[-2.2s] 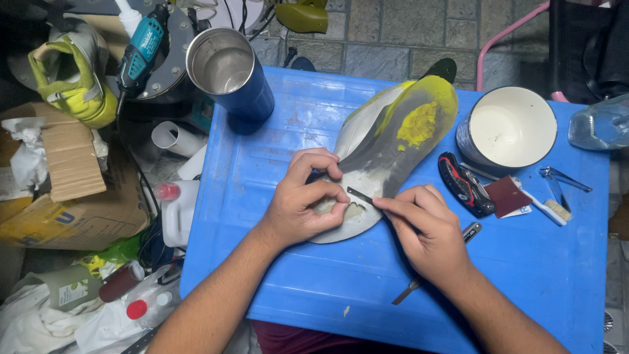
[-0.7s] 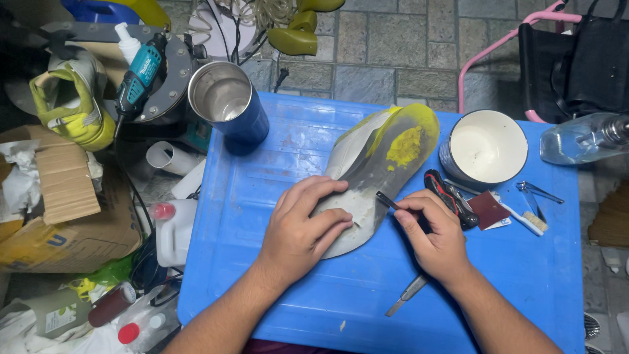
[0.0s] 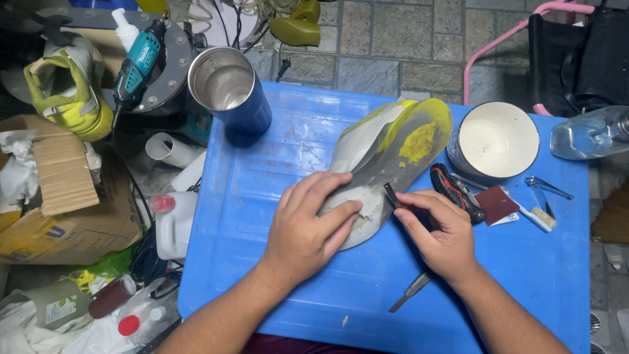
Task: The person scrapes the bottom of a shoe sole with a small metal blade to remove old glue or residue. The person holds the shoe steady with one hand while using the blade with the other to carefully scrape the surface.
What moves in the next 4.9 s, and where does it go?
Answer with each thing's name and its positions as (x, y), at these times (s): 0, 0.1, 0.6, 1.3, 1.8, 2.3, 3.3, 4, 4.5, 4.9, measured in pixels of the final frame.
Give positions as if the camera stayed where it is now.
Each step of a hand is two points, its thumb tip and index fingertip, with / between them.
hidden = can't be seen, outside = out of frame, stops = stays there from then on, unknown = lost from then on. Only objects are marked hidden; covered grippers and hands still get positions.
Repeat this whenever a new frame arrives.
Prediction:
thin dark metal blade: (395, 202) (394, 202) (378, 205) (372, 210) stops
left hand: (353, 221)/(358, 203) (354, 221)/(355, 208) (354, 225)/(357, 212) (350, 224)/(351, 214) (354, 225)/(353, 214) (356, 224)/(355, 216) (355, 224)/(353, 217) stops
right hand: (399, 214)/(399, 197) (398, 213)/(399, 197) (391, 217)/(386, 201) (389, 221)/(381, 207) (392, 220)/(383, 205) (392, 220)/(384, 205) (389, 222)/(380, 207) stops

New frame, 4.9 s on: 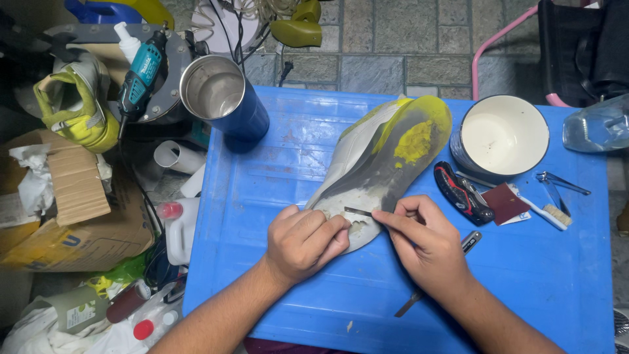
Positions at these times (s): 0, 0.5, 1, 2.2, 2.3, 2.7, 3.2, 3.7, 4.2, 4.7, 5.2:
thin dark metal blade: (369, 213) (364, 213) (365, 213) (366, 212) (370, 214) (366, 213) (385, 210) (384, 211) (372, 209) stops
left hand: (348, 230)/(343, 222) (348, 229)/(343, 223) (349, 229)/(344, 223) (347, 227)/(342, 221) (347, 227)/(342, 221) (346, 227)/(341, 223) (357, 226)/(358, 199) (356, 217)/(353, 207) (349, 209)/(348, 199) (358, 207)/(360, 195) (335, 167)/(367, 165)
right hand: (387, 227)/(377, 211) (382, 225)/(375, 210) (384, 224)/(375, 209) (386, 226)/(376, 211) (387, 226)/(377, 212) (384, 227)/(373, 213) (401, 218)/(396, 204) (397, 225)/(393, 207) (390, 227)/(385, 210) (389, 226)/(380, 210) (384, 231)/(377, 211)

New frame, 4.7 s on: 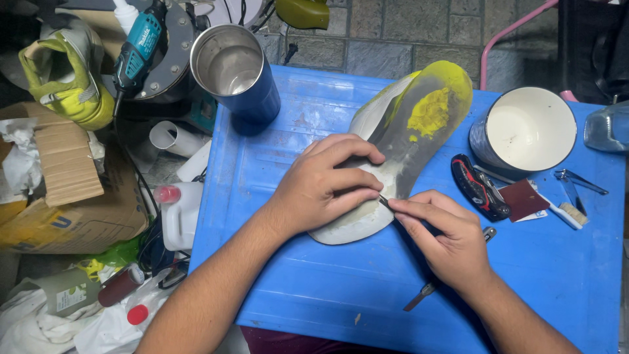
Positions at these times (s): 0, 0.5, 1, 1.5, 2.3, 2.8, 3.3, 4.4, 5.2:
left hand: (372, 198)/(376, 185) (351, 155)/(384, 155) (357, 209)/(382, 165) (359, 207)/(380, 162) (360, 207)/(380, 165) (358, 206)/(380, 164) (357, 205)/(380, 164) (359, 197)/(377, 160) (367, 191)/(378, 154)
right hand: (401, 220)/(393, 202) (396, 224)/(389, 203) (395, 225)/(389, 205) (390, 223)/(384, 203) (395, 225)/(389, 205) (390, 220)/(383, 200) (401, 232)/(394, 212) (383, 232)/(380, 217) (388, 224)/(385, 212)

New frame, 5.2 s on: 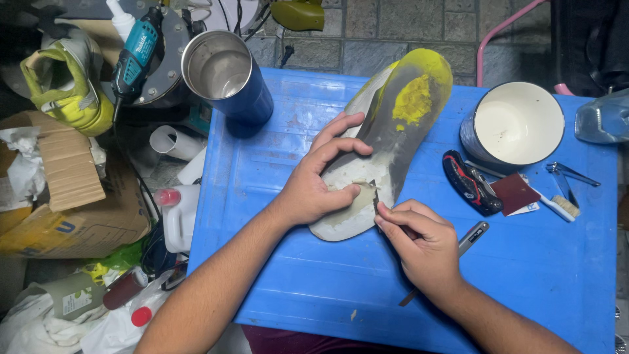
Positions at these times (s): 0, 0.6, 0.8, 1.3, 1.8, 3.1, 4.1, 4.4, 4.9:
left hand: (358, 191)/(367, 154) (355, 191)/(365, 154) (355, 191)/(364, 154) (355, 190)/(364, 153) (342, 186)/(361, 152) (332, 186)/(365, 153) stops
right hand: (380, 224)/(377, 211) (382, 224)/(377, 211) (384, 223)/(380, 208) (394, 225)/(387, 204) (390, 218)/(381, 194) (394, 222)/(384, 199) (388, 222)/(379, 198) (391, 228)/(381, 204) (388, 223)/(380, 199)

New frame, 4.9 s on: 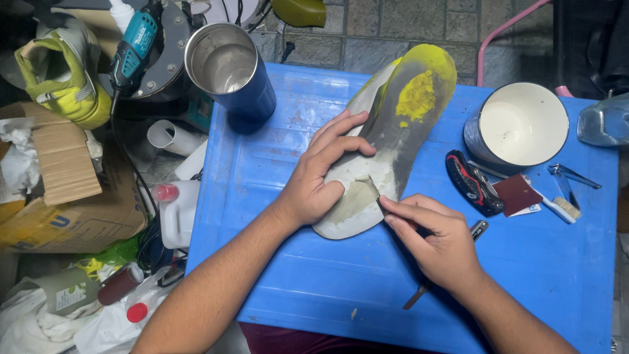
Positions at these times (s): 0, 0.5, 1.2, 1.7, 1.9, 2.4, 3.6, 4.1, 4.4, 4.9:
grey and yellow shoe: (388, 140) (390, 139) (389, 140) (389, 141) (385, 139) (379, 146) (379, 143) (377, 147) stops
thin dark metal blade: (379, 198) (415, 202) (416, 206) (393, 196) (396, 190) (374, 187) (355, 181) (355, 184) (362, 186) (365, 188)
left hand: (336, 184)/(367, 150) (370, 201)/(385, 171) (359, 203)/(359, 194) (359, 203)/(354, 200) (350, 207)/(356, 192) (350, 213)/(336, 149) (336, 180)/(333, 170) (334, 180)/(337, 163) (333, 182)/(336, 173) (334, 182)/(339, 172)
right hand: (390, 222)/(382, 199) (436, 222)/(426, 191) (420, 213)/(421, 207) (403, 210)/(402, 196) (409, 205)/(406, 193) (394, 201)/(387, 184) (373, 198)/(365, 180) (377, 199)/(367, 183) (378, 203)/(377, 185) (380, 203)/(384, 190)

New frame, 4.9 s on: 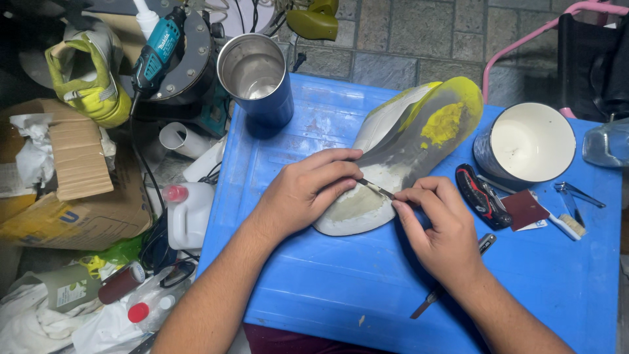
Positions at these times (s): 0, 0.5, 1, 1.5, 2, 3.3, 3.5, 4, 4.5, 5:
left hand: (353, 184)/(358, 173) (351, 183)/(355, 175) (348, 180)/(359, 157) (347, 179)/(359, 156) (346, 179)/(358, 156) (346, 177)/(358, 155) (345, 178)/(358, 154) (347, 178)/(358, 154) stops
right hand: (396, 206)/(400, 194) (392, 202)/(399, 195) (407, 211)/(400, 189) (406, 219)/(394, 196) (399, 218)/(393, 197) (404, 214)/(392, 195) (398, 213)/(388, 193) (401, 212)/(389, 192) (398, 212)/(389, 192) (404, 213)/(391, 194)

